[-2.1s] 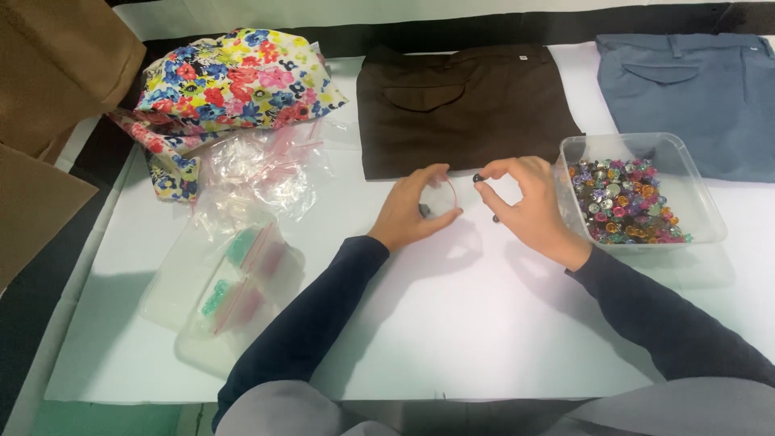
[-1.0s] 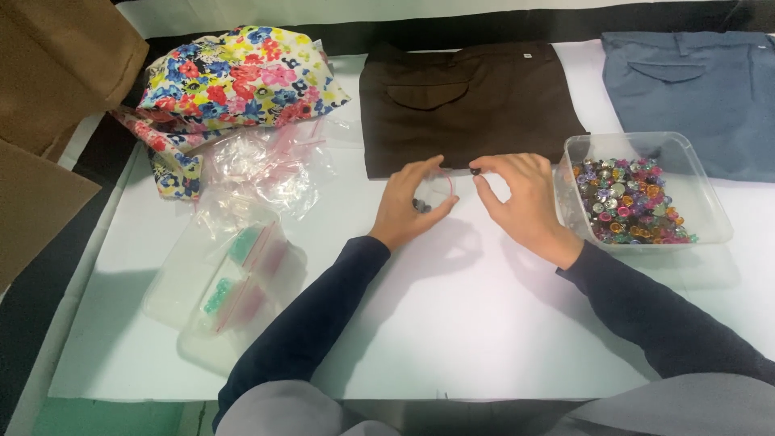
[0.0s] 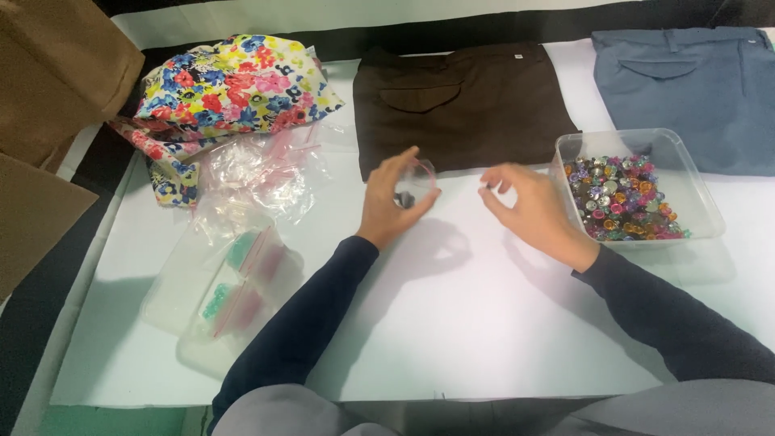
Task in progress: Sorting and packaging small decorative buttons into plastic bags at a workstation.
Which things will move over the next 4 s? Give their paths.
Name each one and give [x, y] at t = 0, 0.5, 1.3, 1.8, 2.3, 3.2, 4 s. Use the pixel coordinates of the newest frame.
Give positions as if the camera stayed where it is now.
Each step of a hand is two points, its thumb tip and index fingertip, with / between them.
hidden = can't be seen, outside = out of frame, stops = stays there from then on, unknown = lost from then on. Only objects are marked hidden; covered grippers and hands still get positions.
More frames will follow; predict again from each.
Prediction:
small clear zip bag of black buttons: [414, 185] [440, 200] [439, 191] [441, 183] [436, 184] [441, 184] [440, 196]
left hand: [438, 194]/[417, 150] [466, 211]/[448, 166] [438, 195]/[436, 193] [441, 199]/[440, 193] [439, 206]/[438, 196] [443, 208]/[442, 204] [439, 213]/[447, 205]
right hand: [483, 193]/[486, 182] [467, 188]/[470, 159] [449, 201]/[439, 207] [450, 193]/[442, 190] [446, 206]/[436, 197] [448, 201]/[440, 195] [448, 207]/[438, 202]

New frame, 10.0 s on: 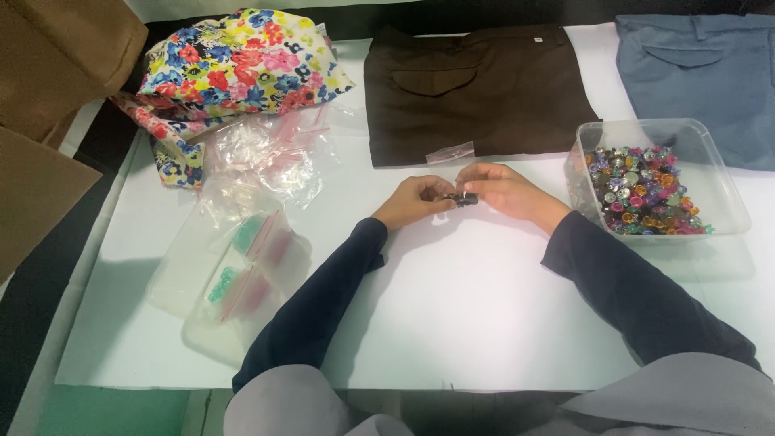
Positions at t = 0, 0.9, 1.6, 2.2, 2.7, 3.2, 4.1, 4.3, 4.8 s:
left hand: [452, 206]/[455, 194] [450, 201]/[450, 192] [452, 194]/[452, 188] [444, 191]/[445, 190] [447, 196]/[450, 191] [445, 203]/[448, 197] [456, 204]/[456, 191] stops

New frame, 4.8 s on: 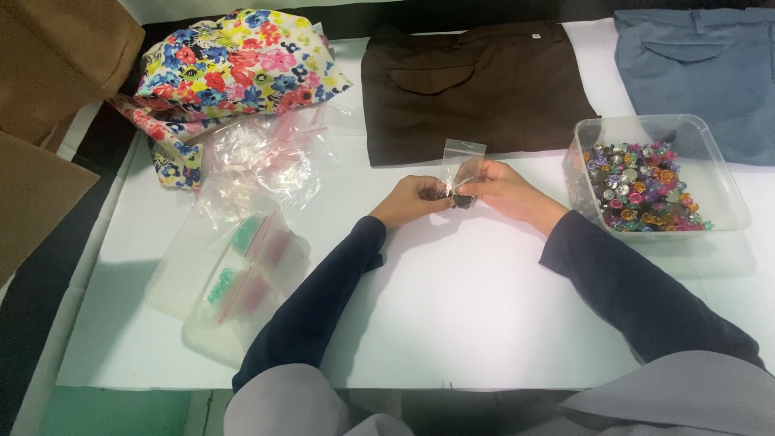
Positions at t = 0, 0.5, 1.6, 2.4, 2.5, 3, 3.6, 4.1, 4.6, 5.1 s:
small clear zip bag of black buttons: [458, 176] [460, 174] [452, 217] [445, 210] stops
left hand: [452, 205]/[450, 199] [452, 192]/[451, 191] [444, 204]/[444, 204] [433, 181]/[432, 186] [433, 182]/[433, 186] [435, 183]/[433, 189] [432, 184]/[432, 186] [429, 183]/[434, 184] [436, 188]/[438, 185] [439, 194]/[439, 189]
right hand: [456, 193]/[454, 177] [458, 189]/[453, 173] [456, 213]/[454, 211] [461, 188]/[460, 186] [461, 187]/[462, 187] [463, 186]/[466, 186] [462, 184]/[461, 185] [457, 187]/[457, 183] [453, 191]/[453, 187] [452, 192]/[450, 187]

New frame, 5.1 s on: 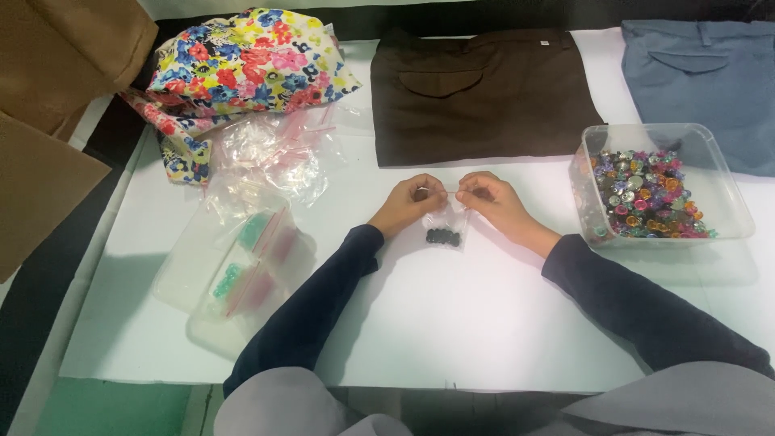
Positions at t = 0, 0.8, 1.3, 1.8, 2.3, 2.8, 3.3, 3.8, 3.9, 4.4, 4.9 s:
small clear zip bag of black buttons: [446, 218] [447, 222] [445, 223] [400, 195] [235, 209] [195, 284] [193, 282] [195, 287] [195, 288] [207, 291] [207, 300]
stack of zip bags of green, orange and pink buttons: [243, 287] [243, 287] [243, 287] [243, 287] [243, 287] [243, 287] [243, 287] [256, 302] [257, 301] [257, 296] [261, 294]
left hand: [444, 199]/[445, 194] [446, 199]/[445, 195] [445, 202]/[445, 198] [401, 193]/[397, 188] [237, 212]/[220, 213] [187, 288]/[176, 298] [177, 288]/[173, 294] [177, 294]/[178, 296] [176, 294]/[177, 294] [187, 296]/[192, 281] [211, 329]/[212, 296]
right hand: [457, 197]/[456, 193] [454, 197]/[453, 192] [450, 202]/[451, 197] [408, 189]/[405, 181] [247, 199]/[239, 191] [214, 268]/[200, 263] [188, 327]/[236, 310] [209, 347]/[236, 315] [226, 343]/[239, 315] [230, 287]/[213, 289] [223, 281]/[216, 286]

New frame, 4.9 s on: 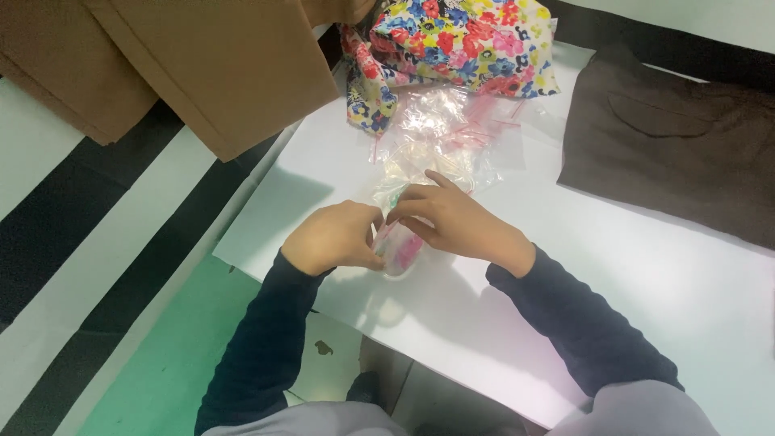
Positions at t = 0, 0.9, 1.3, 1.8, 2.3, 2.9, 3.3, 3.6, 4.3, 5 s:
left hand: [380, 262]/[380, 232] [382, 237]/[373, 230] [383, 220]/[374, 220] [373, 239]/[371, 226] [387, 248]/[383, 226] [382, 290]/[386, 230] [393, 289]/[396, 226] stops
right hand: [404, 224]/[393, 226] [412, 232]/[394, 211] [413, 235]/[399, 231] [409, 228]/[403, 229] [414, 229]/[399, 214] [410, 231]/[395, 226] [403, 234]/[390, 227] [416, 247]/[388, 220] [431, 255]/[398, 221] [429, 253]/[395, 224]

